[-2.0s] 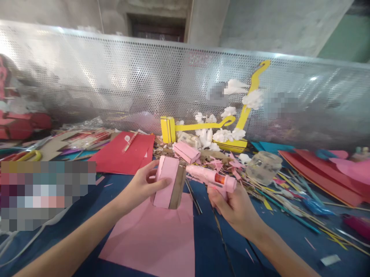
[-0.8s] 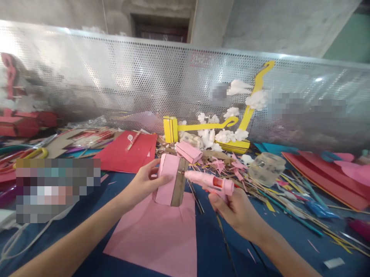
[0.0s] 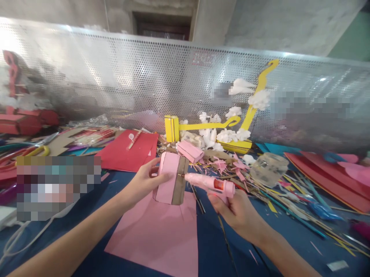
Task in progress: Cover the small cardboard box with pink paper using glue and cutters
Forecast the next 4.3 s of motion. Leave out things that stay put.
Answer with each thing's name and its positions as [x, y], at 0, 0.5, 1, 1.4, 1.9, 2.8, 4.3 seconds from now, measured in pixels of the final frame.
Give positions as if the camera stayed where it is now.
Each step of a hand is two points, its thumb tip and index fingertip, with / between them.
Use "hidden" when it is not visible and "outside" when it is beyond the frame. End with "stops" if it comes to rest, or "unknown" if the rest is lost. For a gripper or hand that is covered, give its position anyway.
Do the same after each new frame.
small cardboard box partly covered in pink paper: [172, 178] [171, 177] [169, 175] [168, 174] [167, 173] [165, 169] [167, 172]
pink hot glue gun: [214, 185] [212, 188] [210, 197] [208, 197] [208, 200] [212, 194] [216, 189]
left hand: [173, 172]/[172, 159] [172, 170]/[171, 160] [170, 168]/[168, 159] [170, 167]/[167, 158] [169, 167]/[167, 158] [167, 164]/[164, 158] [170, 165]/[167, 158]
right hand: [207, 194]/[215, 208] [206, 198]/[205, 205] [205, 207]/[201, 211] [204, 208]/[200, 211] [203, 210]/[207, 218] [207, 204]/[209, 216] [210, 199]/[218, 213]

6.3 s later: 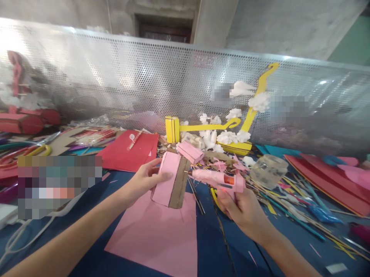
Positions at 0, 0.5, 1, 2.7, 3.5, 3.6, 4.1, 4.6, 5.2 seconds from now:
small cardboard box partly covered in pink paper: [171, 180] [172, 183] [170, 178] [164, 165] [158, 159] [158, 158] [158, 158] [160, 160] [166, 167]
pink hot glue gun: [223, 181] [227, 177] [227, 172] [301, 216] stops
narrow pink paper strip: [186, 209] [186, 209] [186, 209] [186, 209] [186, 209] [186, 209] [186, 204] [187, 203] [183, 195]
left hand: [174, 172]/[174, 163] [175, 175]/[175, 162] [172, 171]/[172, 159] [164, 160]/[163, 155] [157, 155]/[156, 150] [157, 156]/[156, 150] [157, 156]/[156, 153] [160, 157]/[159, 157] [165, 161]/[166, 159]
right hand: [215, 190]/[228, 211] [218, 186]/[229, 209] [221, 182]/[229, 204] [276, 226]/[278, 226] [182, 187]/[177, 178] [181, 183]/[179, 185] [179, 185]/[178, 185] [183, 182]/[179, 177] [193, 175]/[197, 176]

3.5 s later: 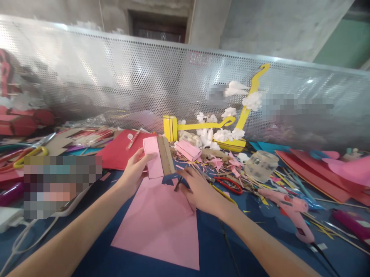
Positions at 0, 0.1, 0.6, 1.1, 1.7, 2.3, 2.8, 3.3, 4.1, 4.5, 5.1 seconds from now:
small cardboard box partly covered in pink paper: [158, 157] [158, 157] [158, 157] [161, 158] [166, 165] [179, 181] stops
narrow pink paper strip: [186, 202] [186, 202] [187, 198] [189, 197] [187, 189] [196, 186] [197, 185] [198, 185] [193, 181] stops
left hand: [158, 154]/[156, 149] [158, 154]/[156, 149] [158, 154]/[156, 152] [160, 155]/[159, 156] [166, 159]/[166, 158] [182, 177]/[175, 158] [183, 189]/[179, 156] [182, 194]/[177, 156] [181, 181]/[175, 155] stops
right hand: [183, 183]/[177, 175] [181, 180]/[179, 181] [179, 182]/[179, 181] [183, 179]/[179, 174] [193, 171]/[196, 172] [194, 168]/[194, 169] [193, 166]/[192, 169] [192, 167]/[192, 169] [197, 163]/[197, 163] stops

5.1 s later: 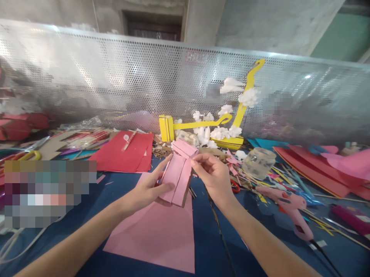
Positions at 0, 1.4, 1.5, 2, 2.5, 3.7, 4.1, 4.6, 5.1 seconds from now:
small cardboard box partly covered in pink paper: [175, 180] [168, 169] [167, 169] [167, 169] [167, 169] [170, 173] [174, 178] stops
narrow pink paper strip: [183, 182] [174, 169] [172, 169] [173, 169] [173, 169] [177, 175] [181, 181] stops
left hand: [176, 183]/[170, 155] [167, 171]/[157, 148] [167, 170]/[157, 148] [167, 172]/[159, 149] [167, 172]/[159, 149] [170, 176]/[164, 150] [171, 184]/[169, 152] stops
right hand: [192, 162]/[192, 162] [181, 186]/[176, 184] [179, 189]/[175, 186] [178, 187]/[177, 193] [178, 188]/[176, 193] [194, 168]/[185, 165] [195, 162]/[194, 161] [196, 162]/[196, 166] [187, 172]/[190, 154]

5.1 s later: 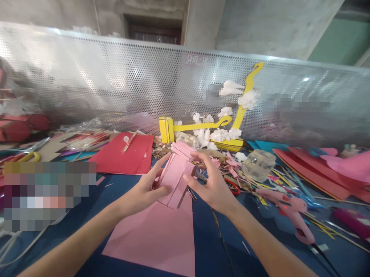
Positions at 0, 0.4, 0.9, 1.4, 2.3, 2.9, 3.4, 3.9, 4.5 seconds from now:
small cardboard box partly covered in pink paper: [175, 182] [175, 182] [168, 171] [162, 163] [165, 164] [164, 163] [169, 167] [175, 178] [171, 172]
narrow pink paper strip: [182, 185] [182, 186] [174, 173] [167, 163] [171, 163] [170, 161] [176, 167] [182, 180] [178, 172]
slim metal tweezers: hidden hidden [188, 188] [184, 177] [191, 174] [188, 177] [190, 175] [199, 167] [214, 161]
left hand: [172, 185]/[171, 155] [172, 187]/[172, 155] [167, 174]/[158, 150] [162, 167]/[152, 148] [166, 168]/[162, 158] [165, 167]/[159, 154] [169, 170]/[164, 156] [176, 182]/[173, 165] [170, 175]/[167, 161]
right hand: [187, 174]/[190, 156] [189, 171]/[188, 163] [197, 162]/[195, 167] [191, 181]/[184, 179] [191, 170]/[192, 172] [188, 173]/[185, 177] [191, 171]/[187, 173] [200, 163]/[196, 169] [217, 154]/[213, 162]

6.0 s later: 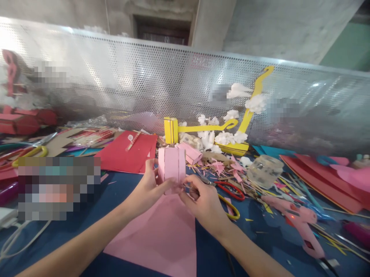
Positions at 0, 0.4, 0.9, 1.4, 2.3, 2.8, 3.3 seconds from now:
small cardboard box partly covered in pink paper: [172, 169] [171, 169] [166, 163] [162, 159] [168, 164] [170, 164] [172, 167]
narrow pink paper strip: [182, 167] [181, 166] [175, 162] [171, 158] [175, 161] [179, 163] [181, 165]
slim metal tweezers: hidden hidden [202, 179] [199, 184] [193, 195] hidden hidden
left hand: [176, 176]/[164, 164] [175, 174]/[161, 167] [169, 167]/[155, 162] [164, 162]/[152, 159] [167, 164]/[157, 162] [171, 168]/[159, 160] [174, 170]/[160, 161]
right hand: [181, 189]/[183, 189] [183, 191]/[181, 193] [192, 176]/[194, 188] [189, 178]/[193, 163] [197, 180]/[202, 194] [187, 181]/[188, 185] [186, 182]/[188, 190]

